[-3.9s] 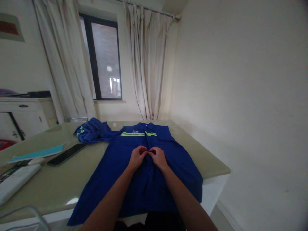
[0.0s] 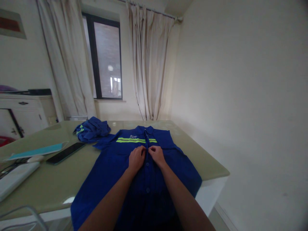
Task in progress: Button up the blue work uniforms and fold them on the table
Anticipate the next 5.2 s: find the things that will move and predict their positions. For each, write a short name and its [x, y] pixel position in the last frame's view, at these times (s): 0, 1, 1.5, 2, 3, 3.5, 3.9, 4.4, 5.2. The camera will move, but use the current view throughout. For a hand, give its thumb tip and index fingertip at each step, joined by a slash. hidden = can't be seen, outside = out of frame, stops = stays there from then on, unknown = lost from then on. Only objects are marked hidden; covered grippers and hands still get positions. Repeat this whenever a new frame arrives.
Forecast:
blue work shirt with reflective stripes: [147, 169] [147, 169] [147, 170] [148, 169] [149, 178] [149, 180] stops

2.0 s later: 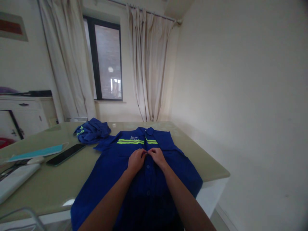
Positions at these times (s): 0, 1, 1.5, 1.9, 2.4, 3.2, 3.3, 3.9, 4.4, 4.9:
blue work shirt with reflective stripes: [148, 171] [149, 180] [149, 182] stops

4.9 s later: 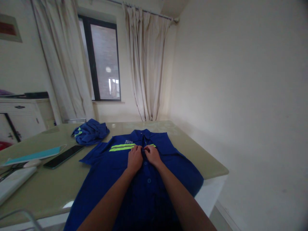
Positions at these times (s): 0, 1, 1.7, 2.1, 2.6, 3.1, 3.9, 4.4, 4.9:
blue work shirt with reflective stripes: [149, 182] [149, 184] [148, 173] [148, 172] [148, 172] [148, 172] [147, 174] stops
left hand: [140, 151]/[142, 149] [139, 150]/[139, 151] [141, 144]/[142, 145] stops
right hand: [146, 151]/[143, 149] [145, 144]/[144, 144] stops

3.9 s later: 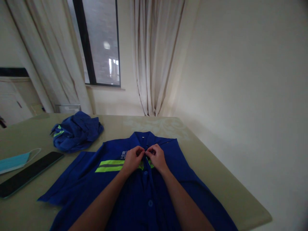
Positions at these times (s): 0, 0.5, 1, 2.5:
blue work shirt with reflective stripes: [150, 203] [148, 202] [150, 202] [150, 164]
left hand: [144, 152]/[145, 152] [143, 153]/[144, 154] [144, 154]/[144, 155] [132, 141]/[131, 135]
right hand: [147, 152]/[147, 152] [147, 153]/[146, 153] [147, 151]/[146, 154] [143, 145]/[145, 137]

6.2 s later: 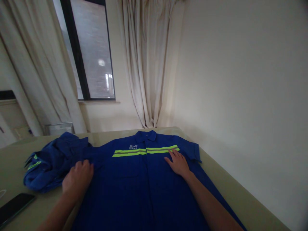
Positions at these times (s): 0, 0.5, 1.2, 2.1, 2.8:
left hand: [95, 164]/[90, 168] [97, 156]/[94, 157] [118, 172]/[117, 160] [119, 178]/[119, 164] [125, 172]/[122, 160]
right hand: [166, 157]/[169, 150] [166, 157]/[169, 151] [182, 146]/[187, 144] [183, 142]/[181, 135] [167, 147]/[171, 141]

